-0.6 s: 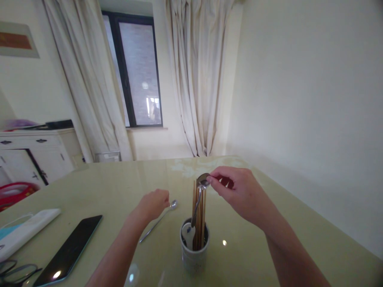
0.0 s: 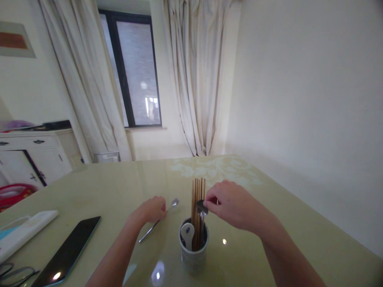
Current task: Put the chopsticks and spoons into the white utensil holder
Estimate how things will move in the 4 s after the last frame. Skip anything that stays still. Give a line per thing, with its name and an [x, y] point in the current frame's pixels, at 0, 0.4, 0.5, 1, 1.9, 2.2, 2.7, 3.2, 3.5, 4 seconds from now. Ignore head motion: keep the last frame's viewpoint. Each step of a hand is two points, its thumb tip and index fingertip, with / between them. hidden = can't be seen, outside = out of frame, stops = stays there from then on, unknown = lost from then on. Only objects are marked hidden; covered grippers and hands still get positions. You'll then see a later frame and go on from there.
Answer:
white utensil holder: [194, 252] [194, 252] [194, 252] [194, 252] [194, 252] [194, 252] [194, 249] [195, 240] [202, 230] [224, 205]
bunch of wooden chopsticks: [197, 211] [197, 211] [197, 211] [197, 211] [197, 211] [197, 211] [197, 206] [197, 201] [204, 194] [226, 178]
large metal spoon: [202, 221] [204, 224] [204, 224] [204, 224] [204, 224] [204, 224] [205, 219] [204, 212] [211, 206] [234, 188]
thin long-handled metal spoon: [159, 221] [171, 190] [178, 188] [193, 207] [196, 214] [195, 215] [195, 210] [194, 205] [201, 199] [225, 183]
white ceramic soup spoon: [187, 234] [187, 234] [187, 234] [187, 234] [187, 234] [187, 234] [188, 231] [189, 224] [197, 215] [221, 195]
left hand: [160, 215]/[163, 216] [176, 189]/[172, 192] [182, 189]/[177, 191] [195, 203]/[193, 206] [180, 181]/[180, 193] [157, 196]/[159, 216] [175, 213]/[179, 229] [182, 215]/[186, 222] [182, 213]/[184, 222] [183, 214]/[182, 224]
right hand: [208, 202]/[216, 213] [198, 188]/[202, 194] [196, 180]/[197, 180] [201, 183]/[199, 188] [202, 197]/[206, 210] [228, 205]/[223, 219] [187, 258]/[199, 215] [191, 243]/[197, 219] [197, 232]/[203, 213] [219, 206]/[225, 195]

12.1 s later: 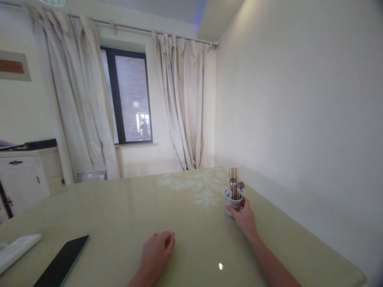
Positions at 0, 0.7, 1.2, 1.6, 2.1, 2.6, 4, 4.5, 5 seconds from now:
white utensil holder: [233, 205] [216, 220] [195, 245] [192, 249] stops
bunch of wooden chopsticks: [234, 184] [220, 195] [197, 212] [194, 216] stops
large metal spoon: [240, 191] [225, 203] [204, 220] [200, 224] [201, 224] [201, 224] [200, 224] stops
thin long-handled metal spoon: [233, 187] [218, 198] [196, 215] [191, 218] stops
white ceramic soup spoon: [229, 195] [212, 208] [190, 229] [185, 234] stops
left hand: [171, 233]/[169, 247] [174, 234]/[172, 249] [177, 235]/[177, 243] [177, 238]/[178, 241] [177, 236]/[178, 240] [174, 227]/[179, 222] [191, 202]/[191, 204] [192, 209]/[194, 213] [187, 195]/[184, 199]
right hand: [229, 203]/[238, 195] [210, 221]/[216, 207] [186, 261]/[192, 221] [181, 272]/[188, 225] [182, 276]/[189, 223] [212, 228]/[201, 217] [199, 216]/[200, 208] [201, 216]/[200, 216] [198, 203]/[203, 209]

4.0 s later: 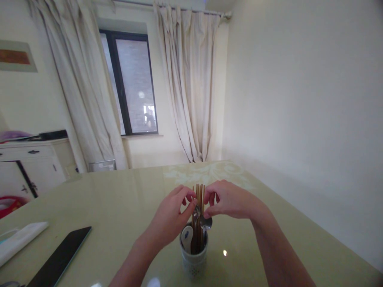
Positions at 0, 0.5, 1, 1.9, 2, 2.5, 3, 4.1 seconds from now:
white utensil holder: [194, 257] [194, 257] [194, 257] [194, 257] [194, 257] [194, 257] [188, 257] [178, 246]
bunch of wooden chopsticks: [197, 221] [197, 221] [197, 221] [197, 221] [197, 221] [195, 225] [190, 223] [178, 216]
large metal spoon: [205, 227] [204, 228] [203, 228] [203, 228] [203, 228] [203, 228] [198, 226] [188, 220]
thin long-handled metal spoon: [196, 219] [196, 220] [195, 219] [195, 219] [195, 219] [195, 219] [192, 219] [182, 213]
white ceramic soup spoon: [187, 238] [187, 238] [187, 238] [187, 238] [187, 238] [187, 238] [181, 237] [170, 230]
left hand: [195, 201]/[196, 202] [197, 209]/[199, 213] [191, 193]/[187, 197] [201, 199]/[201, 203] [201, 200]/[201, 202] [202, 203]/[202, 201] [199, 203]/[197, 200] [188, 198]/[187, 198]
right hand: [205, 218]/[206, 208] [207, 217]/[205, 217] [204, 202]/[210, 210] [211, 193]/[208, 201] [214, 206]/[206, 206] [186, 261]/[190, 226] [181, 252]/[186, 224] [172, 247]/[175, 224]

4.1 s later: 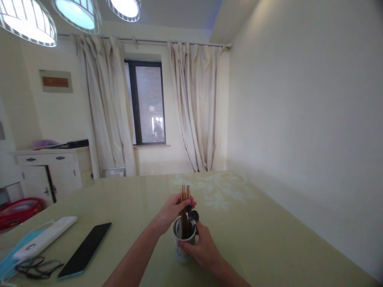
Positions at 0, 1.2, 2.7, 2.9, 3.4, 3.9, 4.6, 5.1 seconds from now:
bunch of wooden chopsticks: [186, 213] [165, 175] [155, 239] [160, 238] [165, 233] stops
thin long-handled metal spoon: [189, 214] [176, 218] [178, 216] [178, 216] [178, 216] [179, 216] [179, 216] [181, 219]
white ceramic soup spoon: [178, 229] [184, 228] [186, 226] stops
left hand: [194, 200]/[193, 201] [156, 158]/[157, 157] [172, 215]/[164, 217] [170, 213]/[165, 215] [164, 237]/[166, 223] [171, 262]/[176, 238] [171, 215]/[174, 214] [184, 213]/[184, 208]
right hand: [180, 244]/[182, 225] [180, 245]/[186, 215] [181, 245]/[187, 216] [181, 244]/[186, 216] [181, 244]/[186, 217] [181, 243]/[188, 216] stops

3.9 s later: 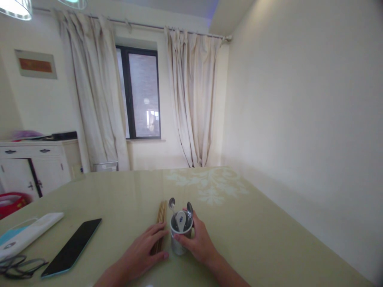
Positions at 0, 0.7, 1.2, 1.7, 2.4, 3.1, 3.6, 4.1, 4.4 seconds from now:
large metal spoon: [190, 214] [189, 213] [189, 213] [190, 212] [186, 188] [175, 192] [166, 193] [147, 212] [149, 216]
thin long-handled metal spoon: [174, 211] [174, 211] [175, 214] [157, 191] [149, 222] [150, 227] stops
left hand: [165, 255]/[169, 232] [165, 210]/[168, 209] [178, 208]/[178, 204] [156, 174]/[154, 177] [164, 198]/[156, 206] [159, 208]/[157, 210] [177, 180]/[179, 183] [160, 200]/[155, 204] [157, 205]/[154, 208]
right hand: [175, 237]/[182, 211] [172, 239]/[182, 210] [175, 237]/[184, 209] [188, 220]/[187, 210] [189, 169]/[187, 174] [186, 174]/[183, 177] [178, 180]/[173, 182] [182, 217]/[185, 206] [183, 223]/[185, 212]

